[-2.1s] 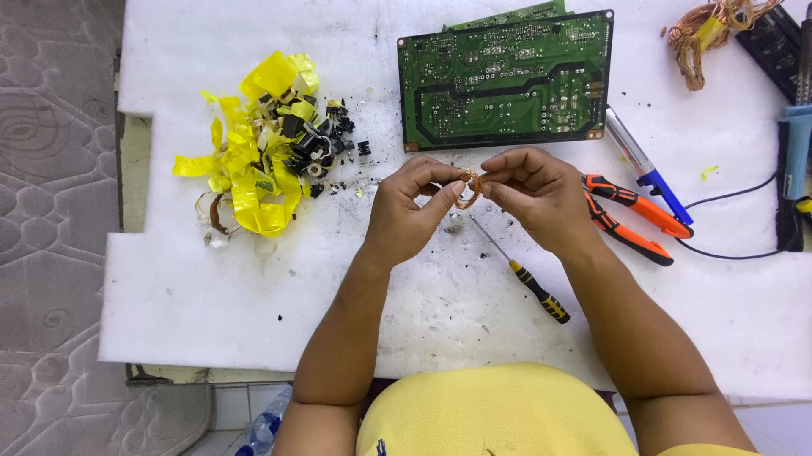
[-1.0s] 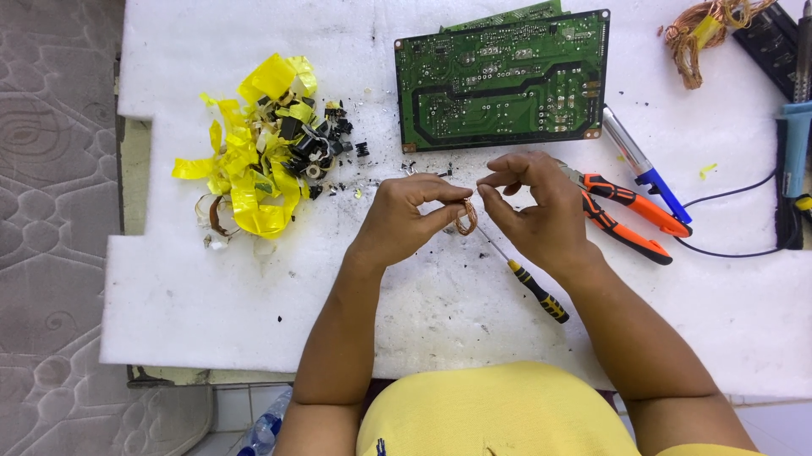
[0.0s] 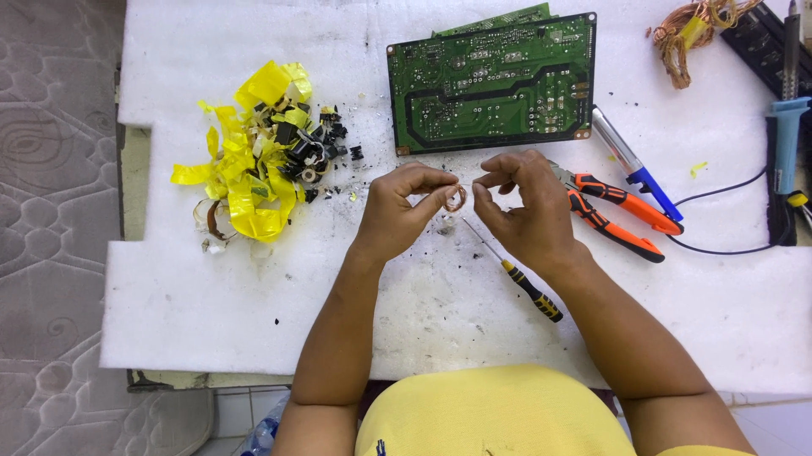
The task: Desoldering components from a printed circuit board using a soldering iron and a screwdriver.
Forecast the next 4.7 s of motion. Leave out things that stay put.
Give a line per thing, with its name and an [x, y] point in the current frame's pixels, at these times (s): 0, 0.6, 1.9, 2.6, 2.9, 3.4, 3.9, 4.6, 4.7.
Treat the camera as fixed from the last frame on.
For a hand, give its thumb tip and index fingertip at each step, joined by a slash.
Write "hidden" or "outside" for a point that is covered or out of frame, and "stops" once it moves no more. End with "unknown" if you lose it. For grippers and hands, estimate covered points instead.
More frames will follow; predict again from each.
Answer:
small copper wire coil: [454, 198] [459, 183] [596, 111] outside stops
large dark green circuit board: [491, 86] [491, 86] [491, 86] [491, 86] [491, 86] [488, 93] [432, 86] [409, 62] [419, 64]
small light green circuit board: [501, 18] [501, 18] [501, 18] [501, 18] [501, 18] [501, 18] [501, 18] [532, 72] [543, 54]
blue and silver desoldering pump: [636, 166] [636, 166] hidden [611, 133] [610, 138] [613, 119] [601, 153] [525, 117] [523, 123]
left hand: [452, 187]/[457, 174] [447, 177]/[451, 171] [444, 165]/[419, 138] [435, 167]/[403, 118] [428, 162]/[399, 121] [415, 155]/[391, 130] [330, 140]/[326, 117] [318, 137]/[310, 119] [324, 136]/[316, 116]
right hand: [479, 186]/[486, 169] [476, 175]/[470, 165] [610, 98]/[614, 78] [601, 146]/[613, 129] [599, 152]/[613, 144] [588, 118]/[607, 101] [568, 174]/[578, 136] [514, 126]/[524, 110] [491, 106]/[511, 106]

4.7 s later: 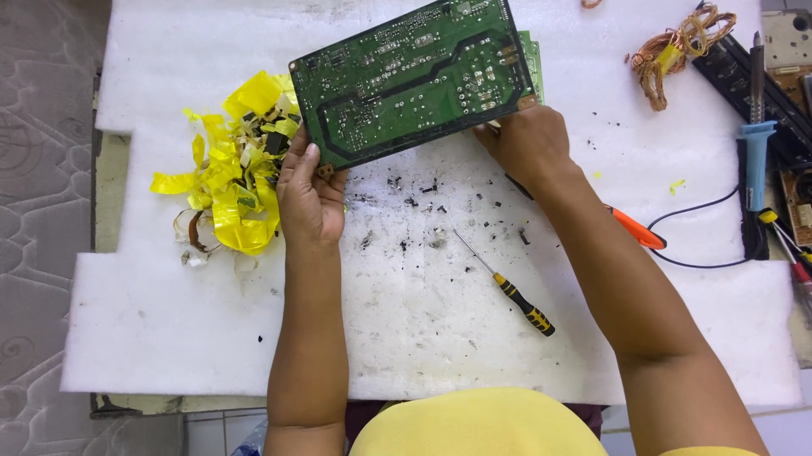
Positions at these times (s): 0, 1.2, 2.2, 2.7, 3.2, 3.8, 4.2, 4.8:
large dark green circuit board: [411, 80] [457, 152] [460, 154] [460, 154] [460, 154] [460, 154] [456, 157] [458, 173]
small light green circuit board: [530, 73] [473, 54] stops
blue and silver desoldering pump: [511, 139] [497, 205] [370, 132] [353, 123] [355, 107] [335, 131] [403, 123] [402, 125]
yellow and black screwdriver: [505, 284] hidden [518, 288] [557, 110] [533, 113] [578, 83] [571, 83] [582, 77]
left hand: [314, 147]/[306, 128] [376, 184]/[360, 152] [401, 153]/[386, 121] [365, 122]/[358, 89] [350, 104]/[350, 69] [307, 109]/[357, 138] [429, 123]/[412, 114] [426, 150]/[401, 120]
right hand: [479, 122]/[498, 123] [499, 207]/[475, 190] [532, 309]/[542, 290] [584, 93]/[613, 111] [561, 91]/[572, 100] [625, 65]/[624, 80] [536, 112]/[550, 99] [555, 101]/[566, 102]

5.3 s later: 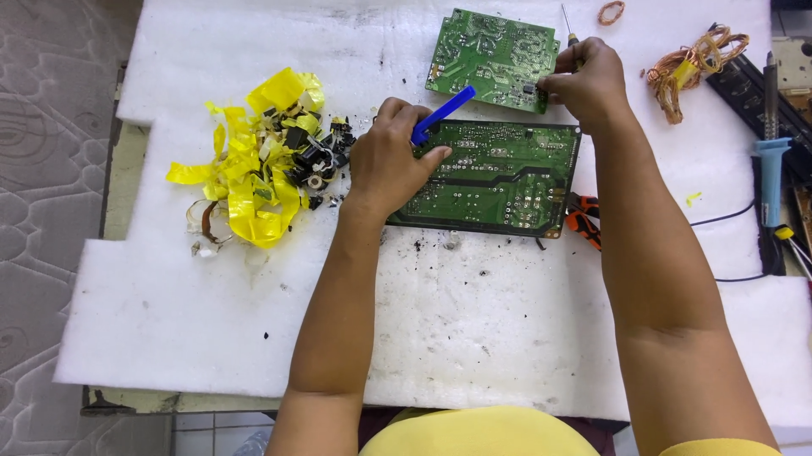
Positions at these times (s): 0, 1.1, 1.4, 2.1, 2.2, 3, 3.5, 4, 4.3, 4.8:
small light green circuit board: [494, 61] [479, 95] stops
blue and silver desoldering pump: [425, 125] [435, 130] [433, 132] [382, 125] [372, 131] [361, 97] [381, 113] [381, 125] [380, 136] [388, 121]
yellow and black screwdriver: [574, 44] [612, 157] [611, 179] [661, 91] [670, 84] [667, 91] [556, 165] [554, 161] [547, 171] [553, 164]
orange and black pliers: [585, 218] [585, 218] [597, 223] [615, 136] stops
left hand: [450, 154]/[427, 118] [449, 150]/[429, 120] [449, 151]/[428, 119] [405, 137]/[375, 129] [395, 140]/[367, 144] [382, 99]/[364, 82] [383, 115]/[385, 84] [364, 122]/[402, 120] [354, 123]/[405, 138] [397, 116]/[410, 100]
right hand: [541, 84]/[560, 64] [587, 240]/[599, 186] [591, 249]/[601, 201] [602, 145]/[634, 114] [604, 145]/[638, 108] [647, 132]/[659, 117] [581, 142]/[581, 157] [585, 138]/[580, 149] [572, 146]/[569, 158] [588, 138]/[577, 155]

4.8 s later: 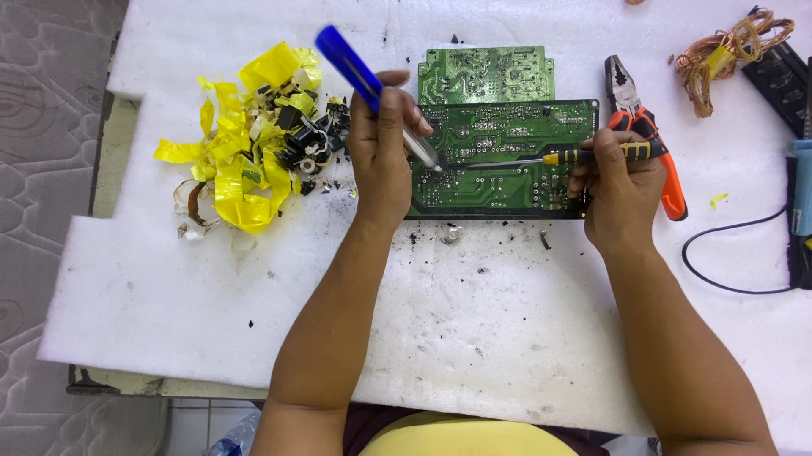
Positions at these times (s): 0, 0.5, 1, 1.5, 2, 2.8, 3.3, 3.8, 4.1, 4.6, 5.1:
blue and silver desoldering pump: [382, 101] [348, 132] [349, 117] [353, 115] [382, 104] [362, 131] [350, 129] [340, 115] [374, 71] [407, 88] [425, 81]
yellow and black screwdriver: [563, 157] [561, 160] [527, 178] [525, 181] [539, 169] [554, 163] [551, 163] [548, 163] [544, 158] [552, 180] [558, 175]
left hand: [390, 96]/[406, 79] [264, 132]/[361, 148] [325, 95]/[360, 75] [319, 99]/[359, 75] [379, 102]/[410, 81] [296, 118]/[382, 147] [292, 105]/[368, 136] [309, 96]/[342, 65] [361, 50]/[383, 28] [408, 78]/[421, 53] [439, 82]/[446, 52]
right hand: [604, 130]/[591, 148] [601, 134]/[590, 152] [551, 171]/[551, 172] [547, 174]/[551, 176] [566, 159]/[567, 165] [588, 150]/[589, 159] [580, 150]/[580, 163] [578, 152]/[576, 159] [567, 145]/[568, 153] [577, 175]/[575, 177] [586, 169]/[581, 172]

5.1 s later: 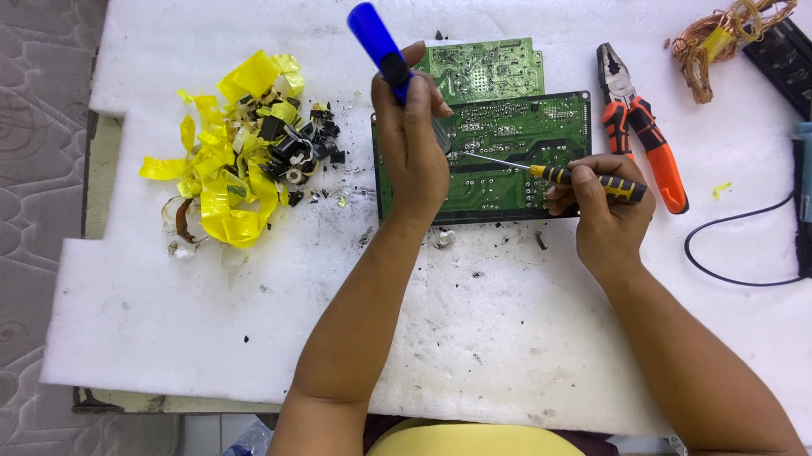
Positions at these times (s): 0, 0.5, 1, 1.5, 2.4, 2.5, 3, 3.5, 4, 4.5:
blue and silver desoldering pump: [403, 86] [424, 82] [369, 112] [360, 99] [385, 93] [397, 89] [422, 79] [359, 105] [354, 91] [375, 89]
yellow and black screwdriver: [551, 174] [543, 175] [544, 176] [545, 175] [548, 176] [548, 175] [549, 176] [539, 185] [524, 193] [531, 189]
left hand: [418, 87]/[424, 54] [446, 90]/[450, 68] [311, 85]/[390, 123] [327, 70]/[379, 72] [362, 82]/[400, 57] [383, 83]/[418, 61] [445, 88]/[453, 65] [314, 69]/[383, 96] [326, 74]/[364, 53] [358, 80]/[386, 56]
right hand: [579, 166]/[575, 168] [568, 173]/[567, 172] [571, 173]/[570, 171] [571, 173]/[570, 171] [576, 173]/[574, 173] [577, 172]/[575, 173] [578, 173]/[576, 172] [566, 185]/[567, 182] [540, 202]/[547, 189] [551, 197]/[554, 186]

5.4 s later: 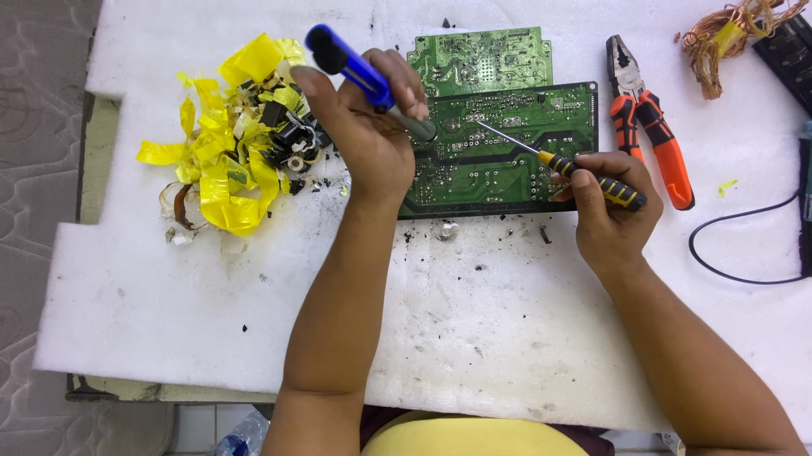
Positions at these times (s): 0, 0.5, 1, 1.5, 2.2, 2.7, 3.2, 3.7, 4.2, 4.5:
blue and silver desoldering pump: [379, 94] [358, 78] [389, 74] [440, 73] [382, 87] [366, 72] [399, 77] [427, 85] [438, 81] [379, 103]
left hand: [309, 82]/[402, 105] [339, 53]/[356, 16] [380, 68]/[392, 34] [464, 80]/[454, 38] [354, 46]/[405, 60] [340, 59]/[371, 29] [400, 73]/[400, 38] [444, 85]/[442, 48] [463, 90]/[467, 54] [325, 70]/[402, 105]
right hand: [580, 170]/[583, 163] [572, 177]/[573, 169] [580, 175]/[579, 171] [581, 172]/[581, 168] [579, 172]/[579, 167] [598, 166]/[597, 162] [591, 165]/[590, 164] [606, 164]/[603, 165] [603, 165]/[600, 165] [599, 167]/[597, 165]

